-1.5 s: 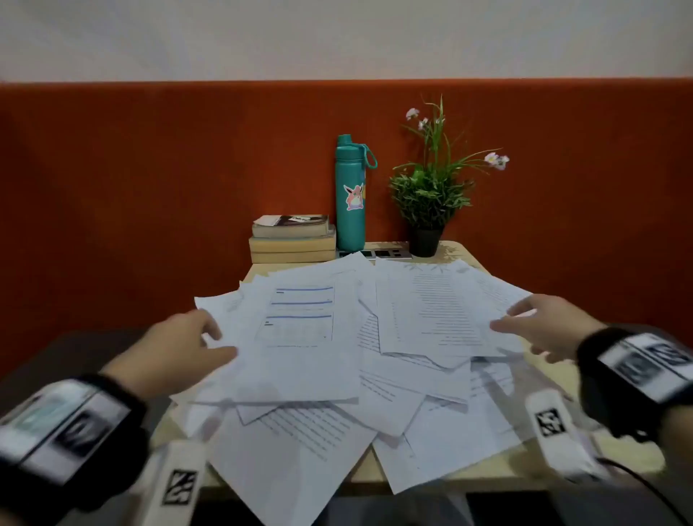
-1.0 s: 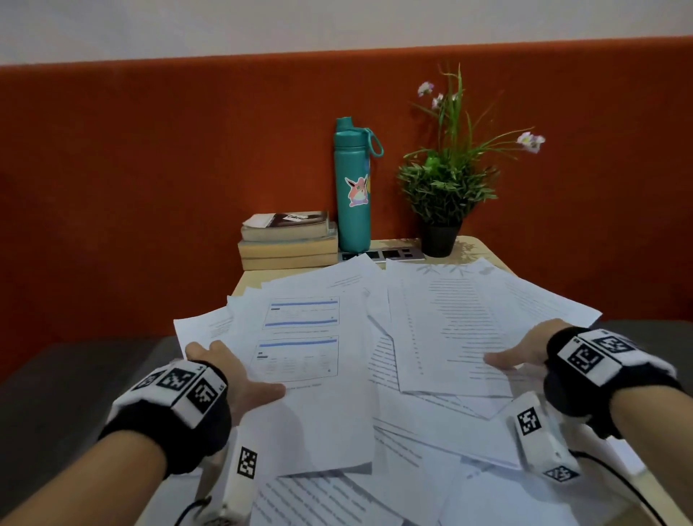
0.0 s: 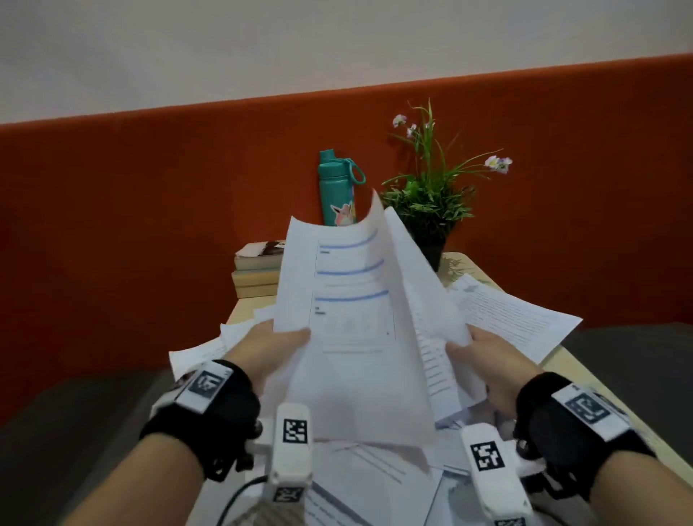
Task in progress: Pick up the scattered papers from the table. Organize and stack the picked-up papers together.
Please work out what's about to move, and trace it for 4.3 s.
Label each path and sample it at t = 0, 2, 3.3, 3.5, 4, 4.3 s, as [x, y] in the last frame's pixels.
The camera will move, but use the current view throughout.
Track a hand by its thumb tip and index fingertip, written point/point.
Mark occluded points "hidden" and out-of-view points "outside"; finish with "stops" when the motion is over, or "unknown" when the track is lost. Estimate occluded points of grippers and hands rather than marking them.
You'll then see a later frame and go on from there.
white printed papers: [363, 331] [292, 381] [360, 311] [372, 298] [416, 311] [407, 313]
left hand: [309, 331]/[312, 325] [240, 384]/[250, 370] [312, 354]/[311, 329] [320, 348]/[323, 326] [306, 365]/[263, 367] [305, 361]/[247, 343]
right hand: [447, 341]/[436, 333] [465, 350]/[481, 337] [412, 314]/[425, 298] [406, 327]/[404, 315] [455, 337]/[448, 322] [447, 344]/[442, 329]

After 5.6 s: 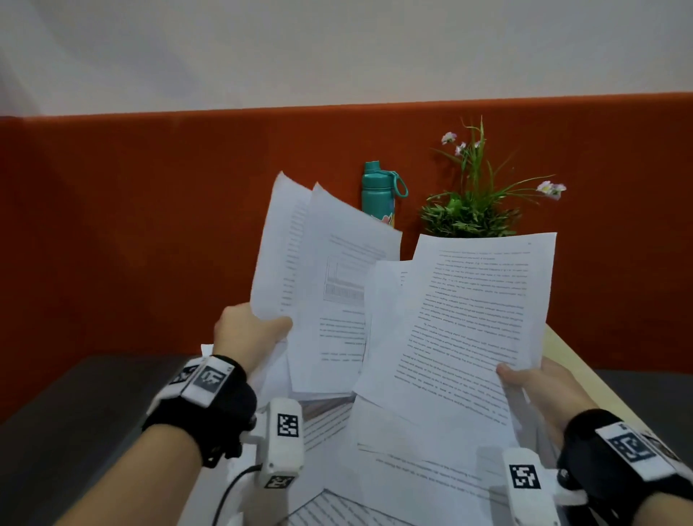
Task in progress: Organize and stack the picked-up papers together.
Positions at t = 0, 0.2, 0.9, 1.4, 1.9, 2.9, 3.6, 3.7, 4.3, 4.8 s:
white printed papers: [460, 342] [468, 338] [444, 305] [428, 320] [500, 364] [454, 330] [434, 329] [437, 320] [450, 334] [450, 336]
left hand: [288, 326]/[284, 321] [237, 294]/[236, 279] [286, 277]/[288, 261] [383, 357]/[363, 326] [353, 331]/[318, 330] [328, 360]/[336, 317] [378, 333]/[370, 325] [385, 319]/[372, 317] [254, 387]/[236, 365] [273, 354]/[267, 353]
right hand: [501, 372]/[495, 356] [510, 366]/[505, 352] [494, 350]/[489, 337] [507, 323]/[488, 317] [542, 382]/[537, 358] [489, 343]/[481, 329] [514, 298]/[490, 310] [480, 313]/[476, 302] [485, 344]/[489, 318] [488, 349]/[488, 324]

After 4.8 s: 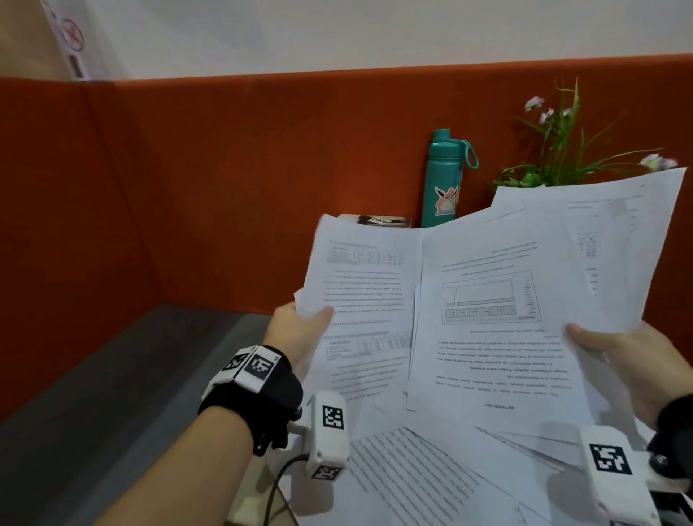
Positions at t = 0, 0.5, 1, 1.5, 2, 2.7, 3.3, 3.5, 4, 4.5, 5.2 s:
white printed papers: [520, 314] [518, 321] [514, 322] [501, 285] [496, 297] [561, 326] [536, 329] [532, 325] [476, 278] [470, 281] [355, 324]
left hand: [337, 313]/[329, 312] [328, 222]/[336, 242] [344, 139]/[353, 142] [400, 218]/[396, 205] [431, 270]/[401, 248] [355, 343]/[336, 339] [341, 279]/[336, 287] [320, 205]/[312, 210] [388, 256]/[379, 259] [409, 292]/[413, 277] [315, 330]/[321, 319]
right hand: [565, 331]/[566, 306] [562, 335]/[567, 311] [558, 338]/[558, 316] [557, 321]/[556, 301] [563, 284]/[542, 276] [605, 338]/[599, 320] [579, 332]/[574, 313] [577, 328]/[575, 309] [557, 279]/[546, 260] [531, 261]/[518, 248] [539, 396]/[561, 398]

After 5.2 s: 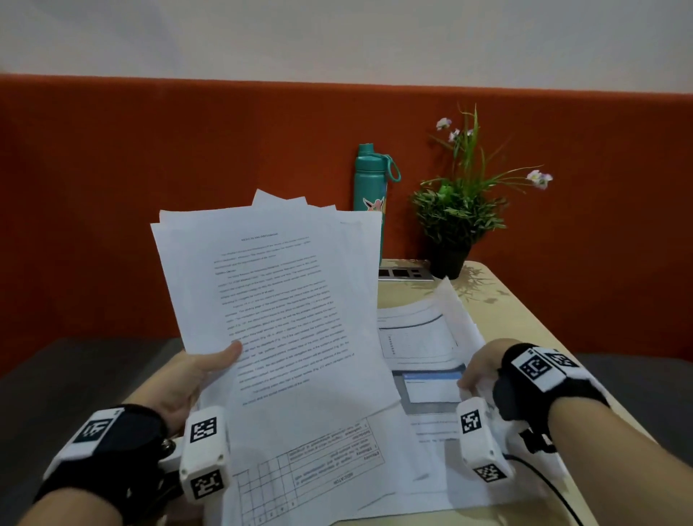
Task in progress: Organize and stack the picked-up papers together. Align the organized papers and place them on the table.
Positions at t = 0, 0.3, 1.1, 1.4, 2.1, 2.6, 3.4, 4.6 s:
white printed papers: [287, 342] [271, 337] [341, 327] [362, 320] [389, 258] [388, 239] [382, 265] [385, 274]
left hand: [243, 353]/[251, 339] [229, 347]/[233, 335] [293, 331]/[293, 310] [310, 308]/[316, 310] [345, 239]/[331, 202] [346, 195]/[307, 159] [334, 217]/[321, 182] [453, 207]/[464, 100]
right hand: [462, 389]/[479, 388] [474, 378]/[479, 384] [466, 276]/[476, 279] [422, 324]/[420, 312] [449, 206]/[457, 211] [449, 160]/[484, 141] [498, 108]/[471, 149] [409, 228]/[415, 220]

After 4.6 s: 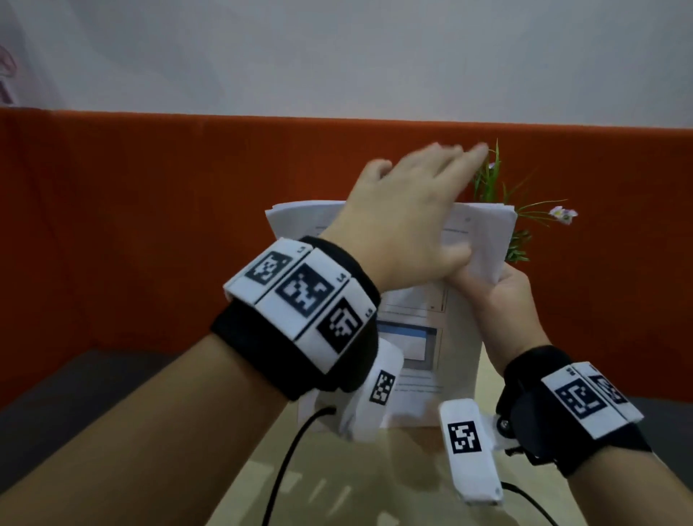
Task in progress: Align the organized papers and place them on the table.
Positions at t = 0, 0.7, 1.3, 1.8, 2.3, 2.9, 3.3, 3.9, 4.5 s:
white printed papers: [406, 309] [373, 284] [385, 309] [393, 319] [391, 330] [402, 303] [394, 283] [396, 311] [399, 309]
left hand: [475, 248]/[486, 147] [292, 239]/[294, 229] [294, 276]/[299, 267] [307, 282]/[305, 280] [314, 314]/[298, 301] [337, 222]/[324, 180] [326, 259]/[309, 245] [329, 291]/[318, 277] [322, 322]/[332, 301]
right hand: [431, 265]/[436, 256] [532, 259]/[491, 253] [463, 291]/[476, 272] [496, 285]/[503, 281] [481, 308]/[477, 300] [442, 259]/[441, 260] [446, 262]/[459, 252] [451, 276]/[458, 268] [466, 319]/[457, 300]

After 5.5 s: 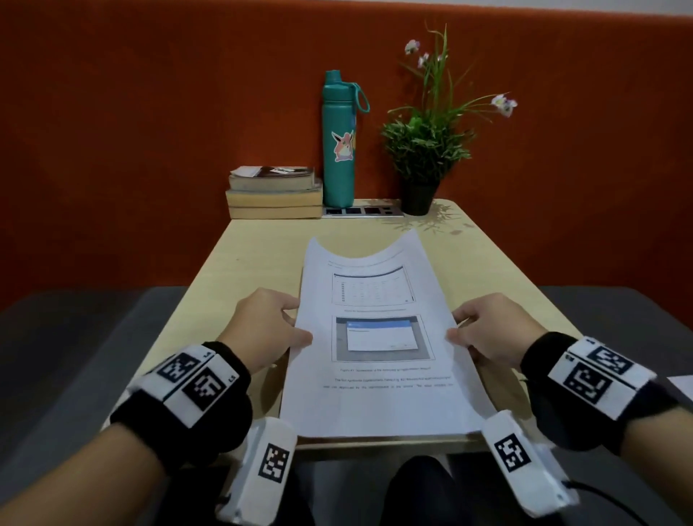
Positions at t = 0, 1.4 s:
left hand: [311, 332]/[312, 306] [336, 396]/[346, 342]
right hand: [446, 332]/[445, 334] [392, 383]/[388, 336]

